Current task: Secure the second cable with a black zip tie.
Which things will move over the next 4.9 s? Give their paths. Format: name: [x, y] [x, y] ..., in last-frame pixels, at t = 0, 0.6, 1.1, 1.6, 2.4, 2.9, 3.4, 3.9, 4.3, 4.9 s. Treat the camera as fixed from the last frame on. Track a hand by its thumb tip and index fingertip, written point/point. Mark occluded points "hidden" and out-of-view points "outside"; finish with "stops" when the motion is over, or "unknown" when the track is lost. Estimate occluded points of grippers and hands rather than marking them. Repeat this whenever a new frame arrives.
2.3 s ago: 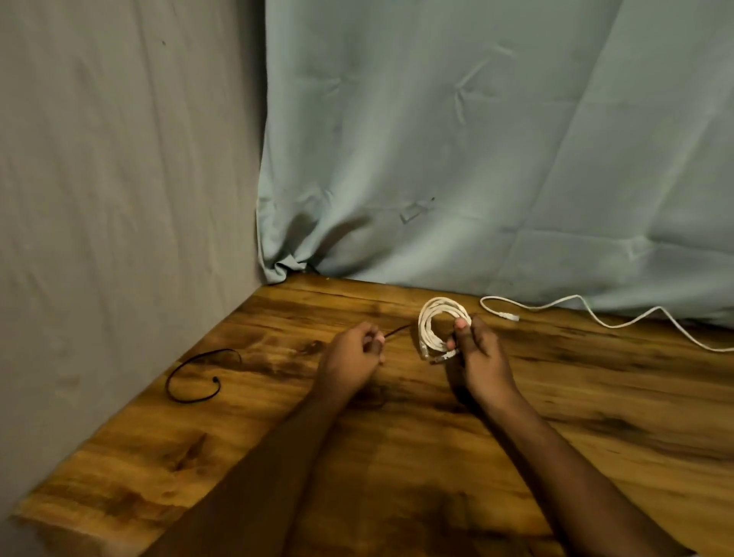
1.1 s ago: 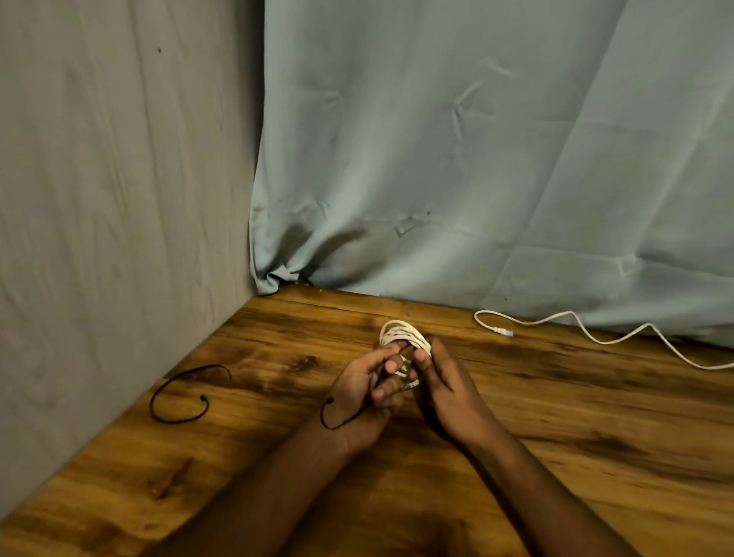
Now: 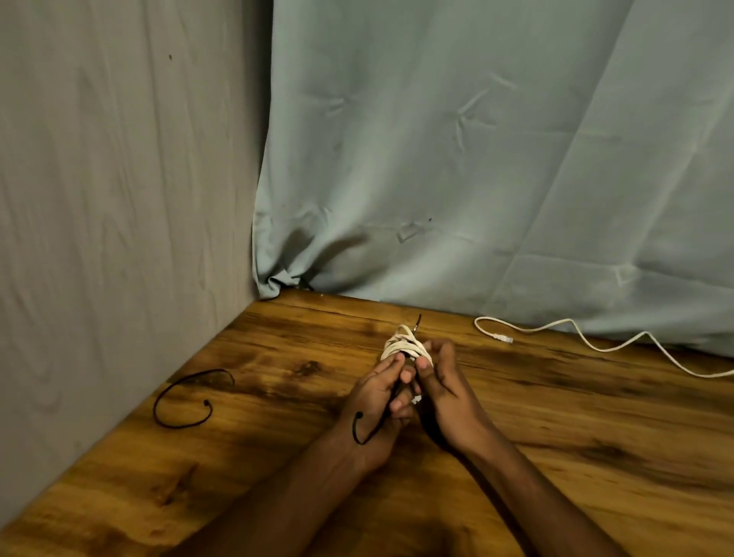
coiled white cable: [406, 354] [434, 364] [431, 369] [457, 358] [419, 372] [419, 375] [420, 377] [417, 379] [413, 384] [422, 389]
black zip tie: [396, 385] [405, 359] [432, 399] [448, 385] [411, 398] [403, 401] [406, 403] [408, 401] [402, 400] [369, 337]
left hand: [405, 357]/[414, 367] [382, 349]/[396, 357] [396, 356]/[388, 340] [434, 414]/[412, 385] [382, 347]/[377, 332] [378, 344]/[374, 333] [381, 346]/[377, 334] [395, 357]/[387, 343] [392, 349]/[393, 341] [300, 299]/[304, 297]
right hand: [415, 353]/[412, 345] [438, 345]/[428, 334] [435, 349]/[424, 337] [468, 340]/[462, 328] [422, 365]/[413, 344] [409, 377]/[398, 347] [411, 375]/[400, 348] [412, 376]/[402, 353] [415, 371]/[404, 344] [422, 372]/[416, 363]

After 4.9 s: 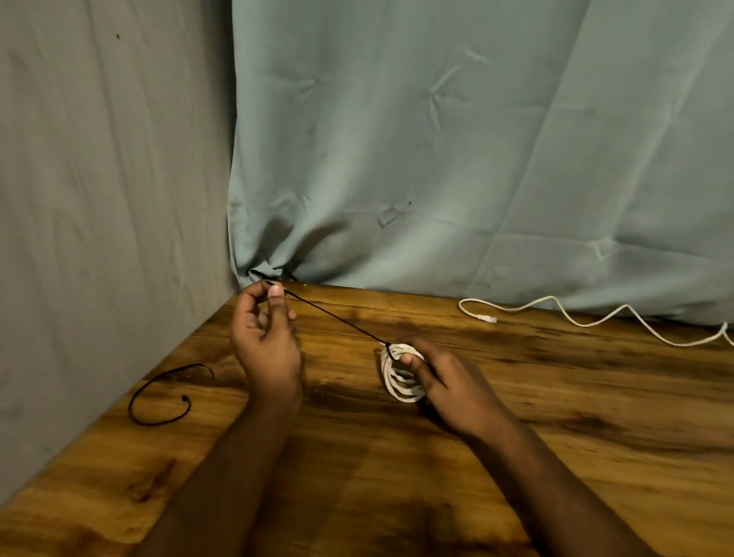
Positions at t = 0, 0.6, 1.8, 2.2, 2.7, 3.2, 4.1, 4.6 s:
coiled white cable: [404, 372] [399, 363] [415, 363] [407, 362] [390, 359] [394, 363] [428, 391] [428, 392]
black zip tie: [347, 323] [394, 319] [413, 362] [421, 380] [387, 375] [391, 369] [437, 347] [444, 331]
left hand: [274, 287]/[277, 285] [391, 365]/[384, 334] [421, 368]/[409, 344] [397, 331]/[414, 326] [370, 324]/[385, 324] [388, 331]/[398, 337] [427, 352]/[434, 367] [422, 351]/[430, 366]
right hand: [403, 355]/[397, 347] [410, 338]/[393, 339] [442, 324]/[422, 344] [433, 323]/[408, 347] [397, 352]/[397, 320] [405, 344]/[398, 318] [449, 324]/[443, 332] [449, 321]/[447, 329]

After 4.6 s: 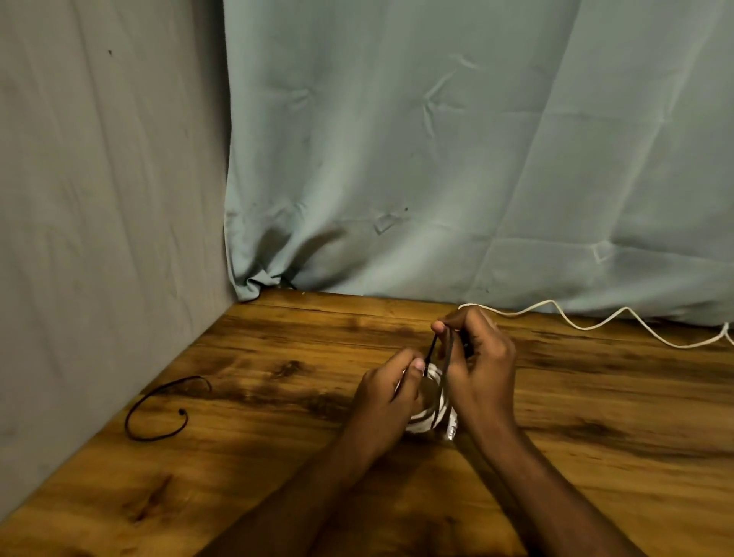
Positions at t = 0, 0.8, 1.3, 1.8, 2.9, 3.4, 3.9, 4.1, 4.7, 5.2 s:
coiled white cable: [427, 401] [368, 383] [381, 379] [396, 381] [414, 393] [410, 389] [405, 389] [392, 380] stops
black zip tie: [442, 339] [374, 373] [387, 372] [394, 379] [423, 350] [421, 342] [412, 344] [402, 347] [386, 354] [389, 356]
left hand: [420, 359]/[428, 374] [370, 347]/[379, 349] [382, 360]/[390, 351] [399, 359]/[403, 347] [417, 371]/[418, 351] [411, 362]/[417, 357] [405, 362]/[400, 360] [393, 355]/[393, 355] [384, 355]/[395, 349] [389, 363]/[396, 351]
right hand: [446, 329]/[444, 336] [379, 390]/[367, 382] [380, 389]/[373, 381] [423, 334]/[392, 371] [420, 347]/[412, 354] [422, 344]/[418, 344] [413, 339]/[412, 342] [403, 349]/[404, 350] [391, 369]/[393, 374] [390, 377]/[390, 379]

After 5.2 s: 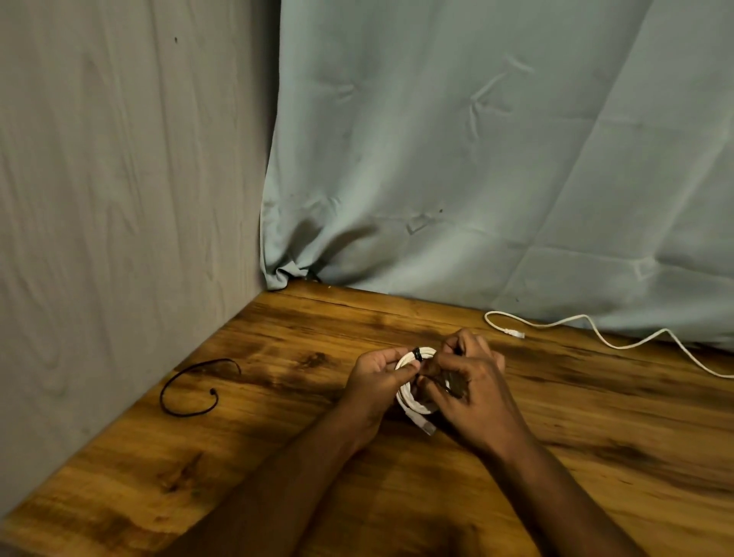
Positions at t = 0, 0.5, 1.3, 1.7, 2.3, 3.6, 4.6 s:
coiled white cable: [419, 381] [418, 380] [429, 386] [443, 399] [448, 410] [426, 390] [417, 388]
black zip tie: [419, 357] [415, 354] [433, 361] [452, 372] [461, 376] [433, 363] [427, 365]
left hand: [418, 364]/[425, 353] [409, 357]/[420, 349] [422, 359]/[439, 345] [442, 375]/[449, 359] [456, 384]/[451, 379] [419, 355]/[427, 359] [417, 365]/[426, 355]
right hand: [421, 379]/[420, 381] [430, 372]/[426, 352] [456, 339]/[421, 383] [442, 359]/[429, 363] [447, 353]/[450, 359] [432, 358]/[437, 361] [408, 387]/[414, 374]

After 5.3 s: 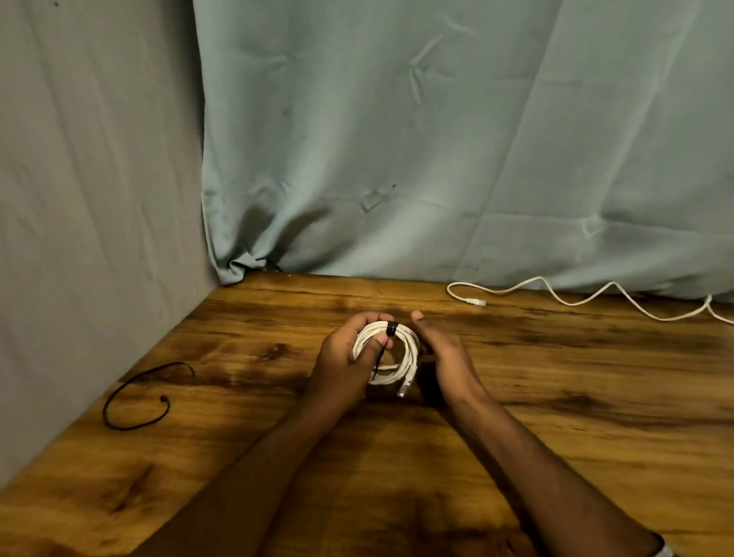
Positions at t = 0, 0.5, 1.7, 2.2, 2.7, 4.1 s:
coiled white cable: [385, 354] [387, 353] [395, 366] [390, 361] [392, 359] [393, 356]
black zip tie: [391, 330] [389, 329] [409, 335] [406, 331] [403, 331] [411, 338]
left hand: [383, 335]/[392, 320] [376, 328]/[390, 316] [406, 341]/[411, 337] [401, 336]/[403, 331] [395, 336]/[399, 328] [403, 340]/[404, 329]
right hand: [408, 309]/[392, 331] [403, 318]/[375, 341] [420, 321]/[417, 328] [411, 317]/[406, 318] [411, 323]/[401, 323] [417, 336]/[416, 343]

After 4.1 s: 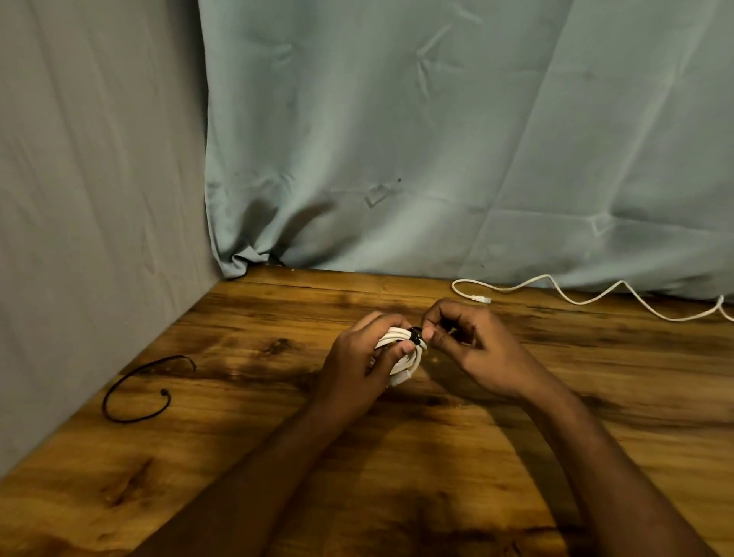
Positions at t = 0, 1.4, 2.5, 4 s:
coiled white cable: [398, 354] [400, 362] [394, 359] [387, 342]
right hand: [422, 333]/[422, 340] [425, 345]/[422, 351] [421, 338]/[416, 342] [423, 327]/[420, 325]

